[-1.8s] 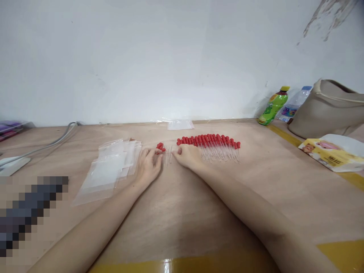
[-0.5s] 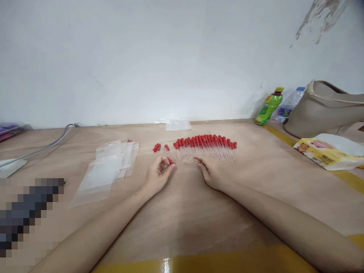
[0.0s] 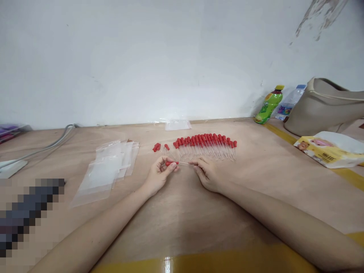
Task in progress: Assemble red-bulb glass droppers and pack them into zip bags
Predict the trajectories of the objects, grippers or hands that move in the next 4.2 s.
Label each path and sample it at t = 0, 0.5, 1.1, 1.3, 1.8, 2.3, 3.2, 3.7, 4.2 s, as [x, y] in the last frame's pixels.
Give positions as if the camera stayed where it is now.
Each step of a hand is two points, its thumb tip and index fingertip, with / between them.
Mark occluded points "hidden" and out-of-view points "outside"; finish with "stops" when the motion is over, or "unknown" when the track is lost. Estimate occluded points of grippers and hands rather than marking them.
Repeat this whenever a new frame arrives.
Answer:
red rubber bulb: [172, 163] [173, 166] [176, 174] [176, 174] [175, 171] [175, 174] stops
clear glass dropper tube: [188, 164] [187, 166] [190, 172] [190, 172] [188, 171] stops
left hand: [177, 164]/[172, 163] [180, 167]/[177, 166] [184, 176]/[183, 178] [184, 177]/[183, 178] [181, 174]/[180, 171] [183, 178]/[182, 174] [182, 177]/[178, 176] [182, 177]/[179, 176] [183, 172]/[181, 173]
right hand: [196, 167]/[189, 164] [193, 169]/[187, 168] [196, 170]/[189, 171] [197, 172]/[191, 174] [193, 171]/[191, 173] [192, 173]/[191, 176] stops

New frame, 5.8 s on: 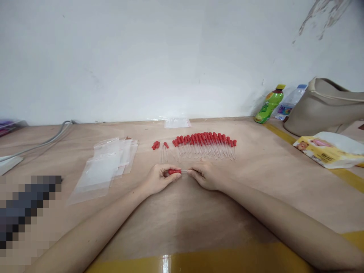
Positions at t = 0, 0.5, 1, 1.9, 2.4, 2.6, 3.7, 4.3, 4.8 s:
red rubber bulb: [175, 171] [177, 173] [175, 174] [174, 172] [176, 169] [177, 170] [188, 137] hidden hidden
clear glass dropper tube: [187, 171] [186, 172] [186, 173] [186, 172] [188, 169] [189, 171] [190, 148] hidden hidden
clear glass dropper tube: hidden hidden hidden hidden hidden hidden [164, 155] [164, 155] [180, 151]
left hand: [181, 176]/[181, 172] [179, 172]/[182, 172] [182, 174]/[182, 175] [181, 173]/[182, 173] [180, 174]/[180, 171] [181, 174]/[180, 171] [168, 160]/[166, 161] [156, 153]/[157, 150] [156, 149]/[154, 150]
right hand: [189, 171]/[190, 177] [190, 172]/[191, 175] [189, 173]/[192, 176] [189, 172]/[188, 175] [191, 169]/[192, 174] [191, 170]/[194, 176] [188, 144]/[193, 148] [166, 154]/[169, 157] [185, 154]/[185, 155]

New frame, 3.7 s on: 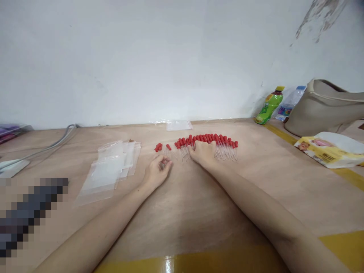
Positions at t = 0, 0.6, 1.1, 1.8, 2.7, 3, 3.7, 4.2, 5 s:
red rubber bulb: hidden [157, 148] [156, 148] [180, 171] [178, 170] [176, 170] [177, 175] [178, 176] [189, 141]
clear glass dropper tube: [167, 156] [167, 156] [182, 153] [190, 163] [190, 170] [189, 169] [189, 173] [189, 175] [196, 148]
left hand: [170, 162]/[169, 163] [159, 155]/[160, 152] [159, 151]/[156, 152] [181, 173]/[181, 163] [180, 171]/[183, 171] [181, 173]/[182, 172] [182, 177]/[184, 175] [182, 178]/[185, 175] [167, 158]/[167, 162]
right hand: [190, 145]/[195, 150] [169, 156]/[172, 158] [187, 155]/[188, 157] [200, 165]/[196, 165] [196, 170]/[192, 173] [197, 169]/[193, 172] [193, 172]/[195, 177] [191, 172]/[194, 181] [195, 148]/[199, 156]

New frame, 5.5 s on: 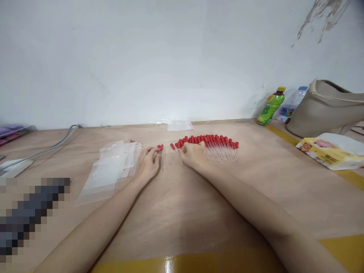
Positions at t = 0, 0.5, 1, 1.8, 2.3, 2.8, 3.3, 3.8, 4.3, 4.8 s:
red rubber bulb: [159, 147] [158, 150] [158, 153] [150, 156] [182, 167] [181, 167] [182, 173] stops
clear glass dropper tube: [163, 159] [165, 157] [182, 174] [195, 173] [194, 165] [192, 169] [193, 173] [195, 170] [193, 173] [191, 174]
left hand: [158, 155]/[160, 149] [159, 155]/[160, 149] [160, 156]/[163, 153] [149, 158]/[153, 156] [182, 170]/[183, 169] [182, 170]/[183, 169] [184, 175]/[186, 175] stops
right hand: [180, 149]/[184, 152] [167, 158]/[171, 157] [182, 175]/[185, 175] [199, 174]/[198, 176] [200, 167]/[198, 167] [196, 169]/[193, 170] [197, 172]/[193, 174] [200, 172]/[197, 170] [197, 173]/[196, 177] [195, 174]/[197, 181]

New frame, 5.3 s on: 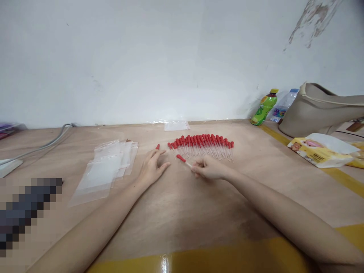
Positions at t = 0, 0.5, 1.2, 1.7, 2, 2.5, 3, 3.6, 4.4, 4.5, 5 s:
red rubber bulb: [181, 158] [189, 140] hidden hidden hidden hidden hidden hidden hidden hidden hidden
clear glass dropper tube: [191, 166] [191, 149] hidden hidden hidden hidden hidden hidden hidden hidden hidden
red rubber bulb: [158, 147] [158, 147] [158, 149] [155, 152] [166, 158] [174, 164] [174, 164] [175, 168] stops
clear glass dropper tube: hidden hidden [170, 156] [176, 170] [186, 176] [187, 165] [187, 166] [187, 168] [187, 169] stops
left hand: [170, 162]/[167, 152] [163, 159]/[160, 154] [163, 154]/[162, 151] [157, 153]/[156, 148] [168, 159]/[171, 157] [178, 167]/[178, 166] [177, 167]/[178, 167] [179, 171]/[180, 172] stops
right hand: [191, 169]/[194, 176] [186, 145]/[190, 150] [173, 152]/[175, 151] [178, 170]/[181, 171] [190, 177]/[187, 172] [190, 167]/[189, 168] [190, 168]/[189, 170] [191, 168]/[190, 170] [191, 169]/[190, 172] [190, 169]/[189, 172] [187, 169]/[189, 176]

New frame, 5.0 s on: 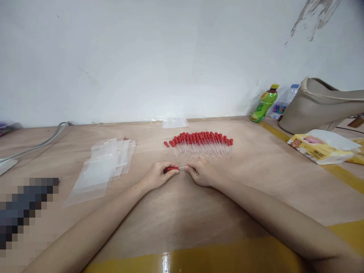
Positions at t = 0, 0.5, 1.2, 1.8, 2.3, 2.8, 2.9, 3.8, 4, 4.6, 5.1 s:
red rubber bulb: [172, 168] [189, 138] hidden hidden hidden hidden hidden hidden hidden hidden hidden
clear glass dropper tube: [184, 169] [196, 147] hidden hidden hidden hidden hidden hidden hidden hidden hidden
clear zip bag: [90, 181] [90, 181] [90, 181] [90, 181] [90, 181] [90, 179] [90, 179] [176, 186] stops
left hand: [178, 171]/[179, 170] [169, 157]/[163, 147] [172, 148]/[171, 140] [166, 160]/[163, 152] [158, 170]/[156, 161] unknown
right hand: [186, 167]/[188, 174] [194, 148]/[197, 154] [177, 146]/[181, 150] [187, 171]/[185, 169] [200, 176]/[192, 168] [201, 176]/[192, 168] [201, 176]/[192, 168] [201, 180]/[192, 176] [200, 184]/[194, 181] [200, 202]/[188, 190] [202, 213]/[183, 189]

